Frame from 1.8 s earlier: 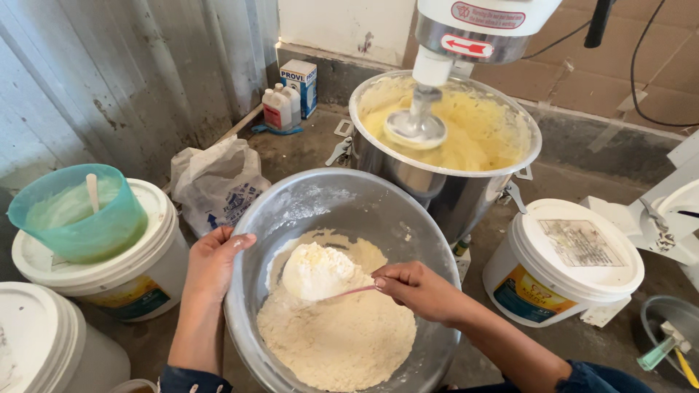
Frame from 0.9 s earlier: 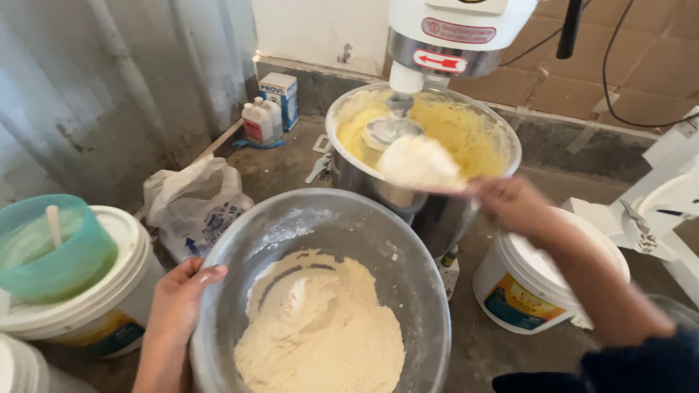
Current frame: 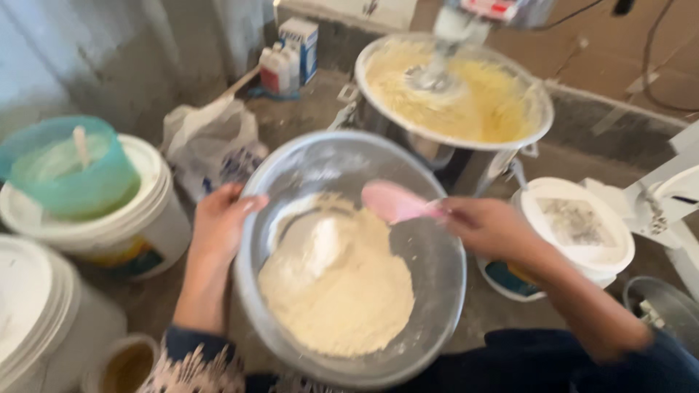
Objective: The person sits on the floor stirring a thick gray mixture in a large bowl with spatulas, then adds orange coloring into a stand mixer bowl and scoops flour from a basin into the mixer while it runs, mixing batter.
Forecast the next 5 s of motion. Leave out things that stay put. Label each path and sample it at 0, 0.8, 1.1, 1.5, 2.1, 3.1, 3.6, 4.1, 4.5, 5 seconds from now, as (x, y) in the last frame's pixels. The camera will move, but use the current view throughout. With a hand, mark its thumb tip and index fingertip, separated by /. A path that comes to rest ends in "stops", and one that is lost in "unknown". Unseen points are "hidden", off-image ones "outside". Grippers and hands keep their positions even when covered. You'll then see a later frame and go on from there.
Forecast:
gray basin of flour: (351, 259) (360, 250) (352, 255) (346, 255) (345, 254) (343, 252) (331, 255) (325, 253) (336, 258) (384, 271)
pink plastic spoon: (406, 205) (355, 286) (370, 245) (365, 245) (361, 252) (356, 252) (398, 185) (484, 102) (465, 162) (415, 302)
left hand: (261, 202)/(257, 198) (272, 197)/(265, 199) (261, 200)/(255, 202) (257, 199)/(247, 201) (256, 200)/(248, 201) (251, 202)/(242, 206) (234, 207)/(230, 204) (224, 213)/(223, 210) (238, 209)/(237, 202) (323, 215)/(308, 219)
right hand: (454, 218)/(447, 201) (399, 275)/(385, 282) (420, 245)/(405, 249) (415, 245)/(398, 249) (409, 250)/(394, 255) (394, 253)/(388, 263) (448, 196)/(433, 199) (509, 115)/(510, 111) (514, 186)/(502, 170) (439, 296)/(431, 295)

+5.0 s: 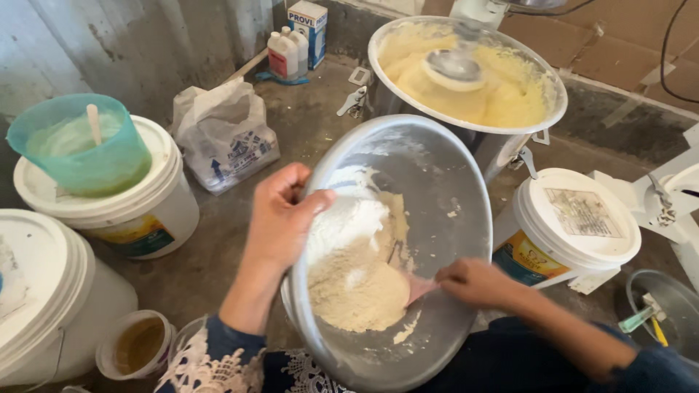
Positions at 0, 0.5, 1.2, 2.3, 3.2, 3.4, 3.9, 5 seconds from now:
gray basin of flour: (391, 253) (368, 243) (356, 242) (354, 241) (342, 237) (342, 237) (357, 241) (378, 240)
pink plastic spoon: (418, 287) (369, 257) (385, 229) (376, 221) (533, 110) (560, 83) (482, 138) (380, 246)
left hand: (332, 197)/(318, 200) (284, 186)/(279, 187) (269, 176)/(263, 183) (267, 178)/(256, 187) (246, 186)/(244, 192) (246, 186)/(245, 192) (269, 181)/(264, 186) (302, 178)/(294, 182)
right hand: (442, 282)/(435, 281) (415, 256)/(397, 259) (436, 238)/(419, 241) (422, 234)/(411, 239) (579, 117)/(562, 130) (572, 94)/(573, 93) (526, 173)/(522, 151) (425, 228)/(413, 221)

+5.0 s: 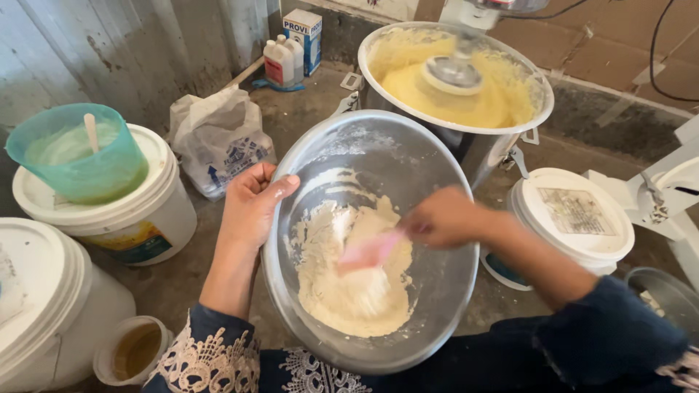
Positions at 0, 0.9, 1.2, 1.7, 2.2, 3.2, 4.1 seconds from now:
gray basin of flour: (371, 241) (364, 241) (361, 242) (354, 237) (341, 235) (372, 250) (365, 243)
pink plastic spoon: (376, 248) (368, 249) (364, 246) (349, 238) (461, 140) (414, 211) (380, 241)
left hand: (296, 181)/(288, 185) (284, 181)/(273, 188) (280, 183)/(268, 191) (268, 189)/(257, 195) (249, 199)/(246, 201) (296, 198)/(287, 196) (285, 186)/(274, 193)
right hand: (419, 229)/(408, 223) (417, 238)/(407, 247) (409, 238)/(398, 244) (390, 232)/(379, 241) (507, 144)/(494, 154) (449, 231)/(451, 224) (430, 245)/(420, 252)

